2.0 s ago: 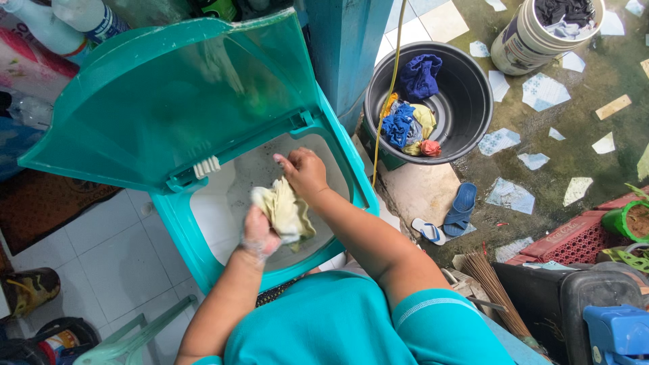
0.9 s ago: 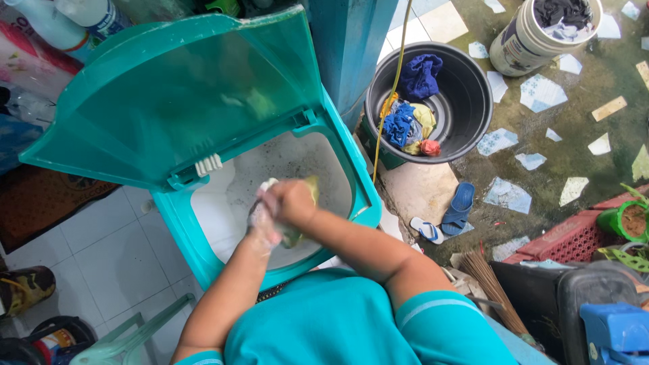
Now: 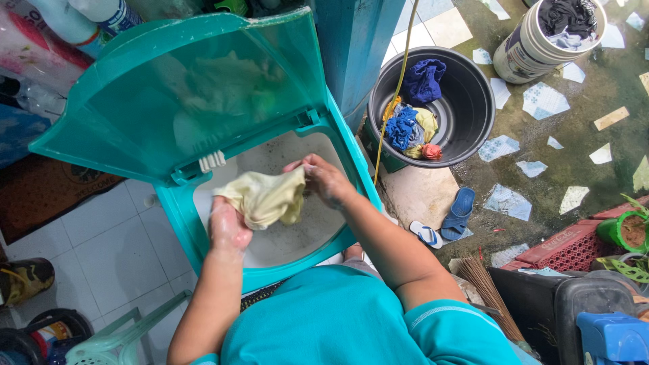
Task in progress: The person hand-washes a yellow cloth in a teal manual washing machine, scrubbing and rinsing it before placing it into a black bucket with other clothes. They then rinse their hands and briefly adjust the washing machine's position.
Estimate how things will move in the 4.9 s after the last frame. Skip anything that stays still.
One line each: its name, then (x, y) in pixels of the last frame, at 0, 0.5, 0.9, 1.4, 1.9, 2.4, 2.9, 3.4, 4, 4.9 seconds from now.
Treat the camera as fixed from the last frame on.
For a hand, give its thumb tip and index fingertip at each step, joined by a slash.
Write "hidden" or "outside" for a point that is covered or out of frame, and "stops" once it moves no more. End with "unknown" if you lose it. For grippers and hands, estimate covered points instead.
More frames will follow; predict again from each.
pale yellow cloth: (268, 198) (301, 199) (265, 202) (292, 211) (269, 211) (297, 191) (267, 190) (268, 199) (276, 207) (283, 224)
left hand: (220, 192)/(245, 181) (270, 186)/(283, 190) (261, 218)/(254, 187) (273, 198)/(279, 195) (276, 229)/(274, 206) (274, 213)/(278, 204) (252, 191)/(270, 184) (272, 193)/(284, 190) (269, 219)/(264, 191) (276, 199)/(287, 198)
right hand: (303, 174)/(301, 175) (260, 212)/(274, 213) (286, 202)/(284, 192) (256, 185)/(273, 190) (281, 228)/(277, 210) (302, 168)/(283, 154) (252, 199)/(263, 193) (263, 200)/(265, 192) (296, 200)/(287, 184) (263, 182)/(274, 187)

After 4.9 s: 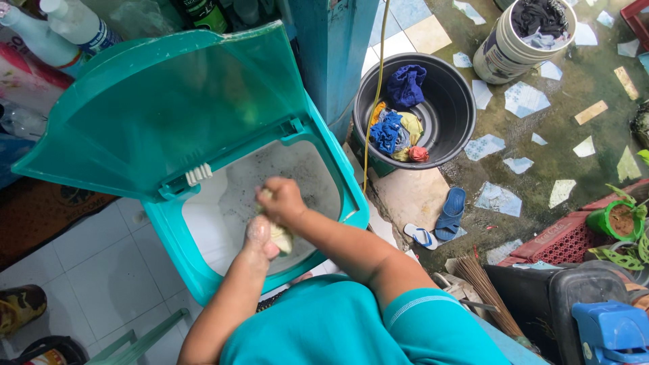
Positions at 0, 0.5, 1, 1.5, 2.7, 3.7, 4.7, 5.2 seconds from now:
pale yellow cloth: (278, 231) (278, 212) (241, 207) (281, 207) (288, 195) (252, 204) (253, 195) (234, 208)
left hand: (270, 207)/(281, 206) (252, 206)/(268, 191) (238, 214)/(233, 190) (251, 191)/(269, 190) (253, 181)/(268, 182) (247, 223)/(253, 185) (253, 204)/(257, 184) (215, 212)/(215, 172)
right hand: (255, 191)/(267, 195) (275, 164)/(283, 166) (274, 240)/(260, 209) (236, 217)/(244, 213) (228, 189)/(246, 189) (264, 199)/(261, 189) (272, 161)/(277, 163) (246, 196)/(242, 187)

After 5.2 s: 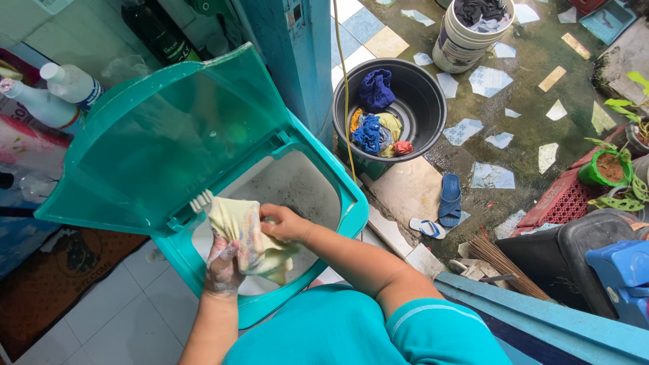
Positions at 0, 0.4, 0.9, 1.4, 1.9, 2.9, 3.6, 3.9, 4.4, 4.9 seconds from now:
pale yellow cloth: (251, 238) (268, 214) (275, 239) (275, 223) (284, 219) (238, 221) (256, 227) (271, 227) (252, 232) (269, 235)
left hand: (236, 243)/(228, 207) (242, 229)/(259, 220) (261, 222)/(269, 223) (237, 232)/(240, 223) (250, 210)/(260, 207) (194, 239)/(224, 220) (253, 224)/(268, 218) (271, 252)/(257, 214) (235, 230)/(239, 207) (253, 220)/(271, 215)
right hand: (259, 227)/(254, 219) (237, 255)/(246, 243) (263, 192)/(276, 202) (287, 212)/(289, 200) (241, 234)/(242, 227) (265, 220)/(260, 202) (248, 220)/(261, 218) (260, 216)/(264, 211) (284, 235)/(277, 226) (250, 222)/(255, 212)

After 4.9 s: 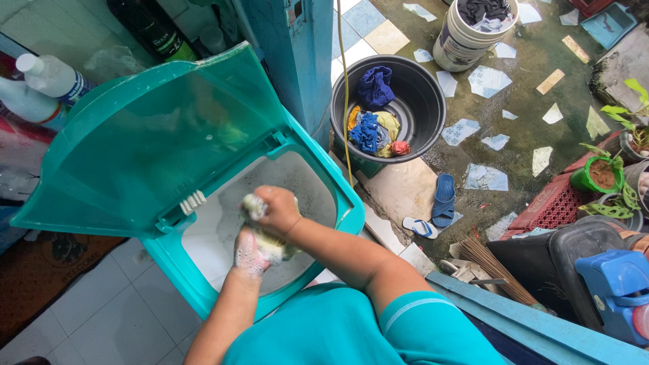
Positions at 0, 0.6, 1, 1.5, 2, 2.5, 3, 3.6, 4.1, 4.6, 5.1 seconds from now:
pale yellow cloth: (264, 233) (248, 224) (281, 223) (280, 230) (269, 236) (255, 229) (266, 223) (277, 224) (265, 237) (248, 228) (273, 232)
left hand: (247, 217)/(265, 212) (243, 229)/(241, 209) (239, 211)/(250, 221) (231, 225)/(246, 217) (250, 226)/(267, 220) (226, 223)/(241, 204) (232, 217)/(255, 213) (252, 223)/(264, 218) (258, 230)/(251, 214) (221, 224)/(229, 218) (246, 214)/(260, 209)
right hand: (245, 220)/(250, 211) (260, 207)/(259, 209) (224, 253)/(236, 245) (232, 266)/(229, 252) (249, 203)/(258, 200) (269, 216)/(266, 210) (233, 257)/(236, 241) (251, 223)/(255, 213) (263, 221)/(257, 209) (253, 224)/(252, 211) (244, 251)/(247, 240)

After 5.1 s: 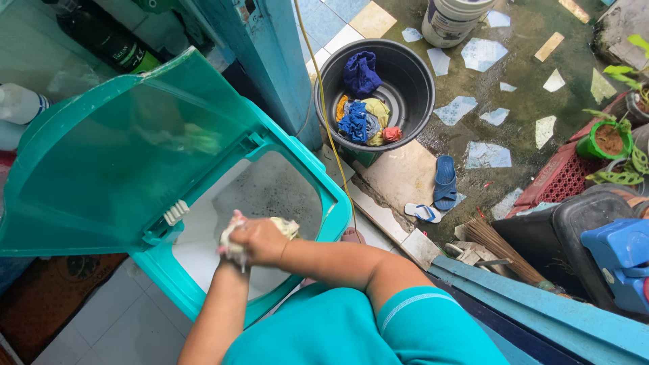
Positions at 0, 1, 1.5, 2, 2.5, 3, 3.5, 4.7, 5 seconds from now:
pale yellow cloth: (266, 233) (249, 232) (257, 234) (266, 235) (243, 236) (247, 232) (268, 239) (270, 237) (250, 245)
left hand: (239, 218)/(252, 211) (237, 230)/(247, 219) (237, 232)/(254, 223) (242, 225)/(258, 217) (230, 230)/(238, 221) (217, 235)/(226, 227) (253, 224)/(262, 217) (252, 237)/(245, 222) (230, 248)/(234, 227)
right hand: (234, 255)/(237, 244) (229, 254)/(237, 233) (234, 235)/(243, 233) (239, 283)/(230, 273) (254, 232)/(254, 215) (246, 220)/(252, 213) (238, 272)/(233, 265) (242, 291)/(242, 282) (274, 228)/(260, 203)

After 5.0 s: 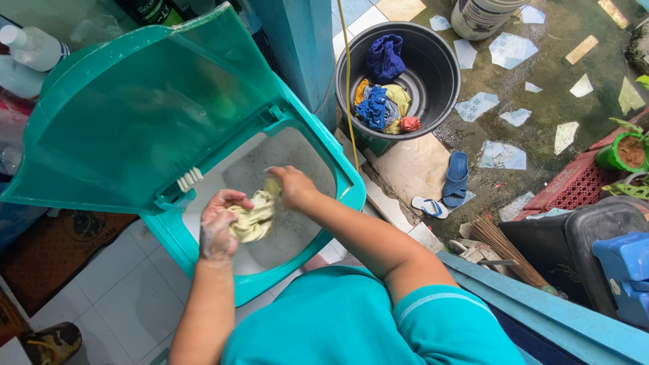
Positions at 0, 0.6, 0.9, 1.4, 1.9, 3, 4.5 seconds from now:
pale yellow cloth: (255, 215) (249, 207) (256, 207) (264, 189) (245, 198) (266, 202) (258, 216)
left hand: (235, 215)/(240, 194) (242, 208)/(247, 199) (241, 199)/(248, 195) (250, 229)/(232, 215) (268, 222)/(248, 200) (268, 214)/(261, 198) (257, 204)/(256, 195)
right hand: (280, 200)/(268, 174) (260, 204)/(253, 186) (259, 194)/(254, 170) (285, 161)/(281, 153) (229, 190)/(222, 186) (274, 176)/(283, 179) (275, 237)/(255, 224)

